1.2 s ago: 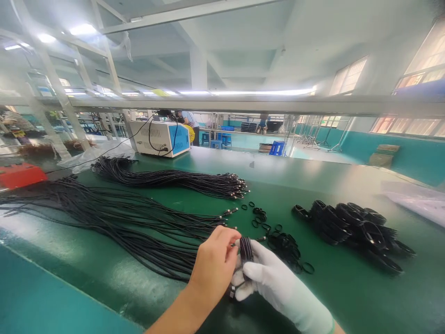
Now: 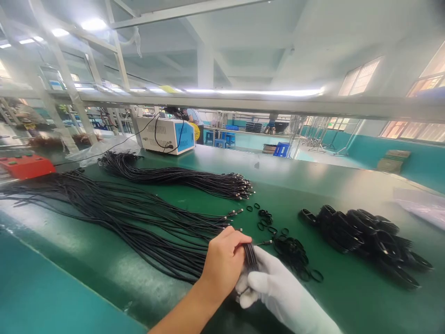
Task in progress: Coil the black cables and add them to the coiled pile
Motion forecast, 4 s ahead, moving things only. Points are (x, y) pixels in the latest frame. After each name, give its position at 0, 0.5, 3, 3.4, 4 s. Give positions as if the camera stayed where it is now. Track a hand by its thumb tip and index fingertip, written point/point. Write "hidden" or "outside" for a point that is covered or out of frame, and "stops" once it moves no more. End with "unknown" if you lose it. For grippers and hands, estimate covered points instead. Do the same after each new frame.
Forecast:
black cable: (250, 257) (260, 266) hidden hidden (298, 203)
left hand: (236, 248)/(253, 244) (247, 252)/(254, 240) (144, 258)/(151, 258) (140, 276)/(144, 279) (196, 209)/(198, 213)
right hand: (247, 278)/(238, 261) (266, 253)/(239, 271) (223, 286)/(218, 263) (200, 292)/(200, 263) (224, 292)/(207, 300)

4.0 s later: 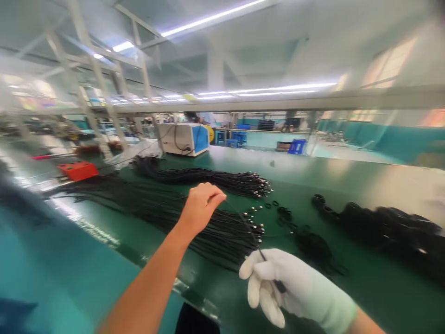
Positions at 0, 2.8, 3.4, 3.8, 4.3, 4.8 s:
black cable: (256, 243) (292, 264) (285, 285) (286, 261) (275, 289) (286, 263)
left hand: (227, 200)/(229, 205) (254, 249)/(259, 258) (274, 262)/(274, 259) (243, 255)/(247, 261) (261, 276)/(258, 277) unknown
right hand: (260, 267)/(245, 273) (309, 246)/(290, 242) (291, 283)/(278, 278) (298, 240)/(286, 238) (274, 285)/(260, 287) (291, 251)/(268, 238)

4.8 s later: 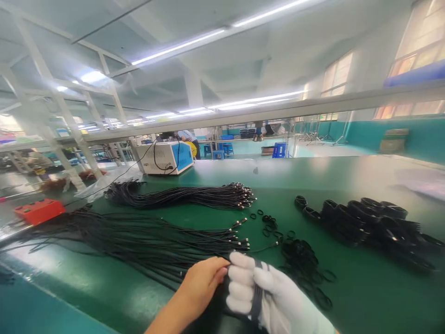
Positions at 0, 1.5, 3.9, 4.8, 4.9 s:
black cable: (257, 293) (255, 332) outside (255, 304) (254, 305)
right hand: (260, 278)/(240, 263) (247, 310)/(230, 321) outside/(243, 315) (246, 307)/(235, 308) (245, 309)/(235, 311)

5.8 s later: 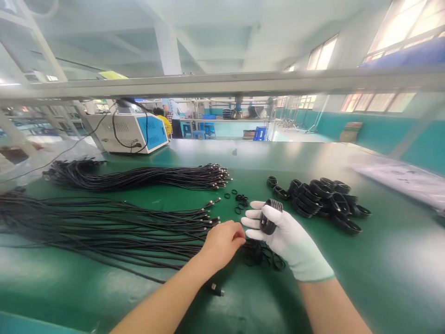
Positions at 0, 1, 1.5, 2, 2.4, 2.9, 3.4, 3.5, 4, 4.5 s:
black cable: (270, 216) (242, 241) (239, 234) (221, 258) (235, 255) (233, 255) (214, 248) (219, 241) (213, 250) (211, 251)
left hand: (240, 240)/(242, 242) (203, 246)/(205, 250) unknown
right hand: (266, 205)/(258, 204) (246, 258)/(227, 245) (229, 258)/(221, 238) unknown

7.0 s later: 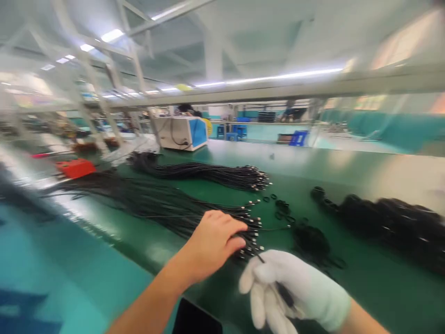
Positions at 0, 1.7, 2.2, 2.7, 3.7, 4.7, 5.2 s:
black cable: (263, 262) (296, 250) (283, 260) (282, 264) (280, 261) (270, 273) (277, 248)
right hand: (256, 266)/(245, 284) (297, 240)/(275, 238) (284, 247)/(267, 244) (302, 252)/(275, 245) (296, 251)/(273, 241) (275, 260)/(256, 251) (274, 235)/(263, 229)

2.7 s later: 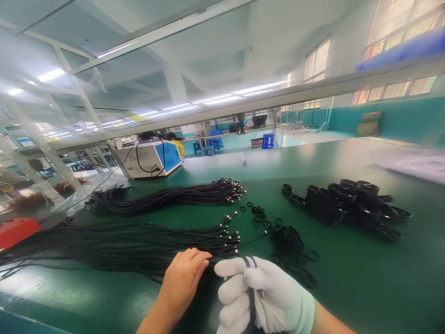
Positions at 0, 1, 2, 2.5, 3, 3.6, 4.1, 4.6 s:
black cable: (251, 292) (250, 289) (241, 308) (247, 273) (232, 322) (239, 328) (233, 303) (239, 329)
left hand: (210, 264)/(216, 264) (212, 275)/(218, 280) (215, 295)/(225, 305) (229, 312)/(235, 328) (233, 312)/(223, 300) (231, 297)/(230, 293) (228, 306)/(227, 299) (224, 322)/(234, 315)
right hand: (254, 279)/(236, 275) (249, 280)/(233, 271) (237, 295)/(222, 288) (239, 260)/(230, 256) outside/(213, 321) (233, 311)/(218, 326) outside outside

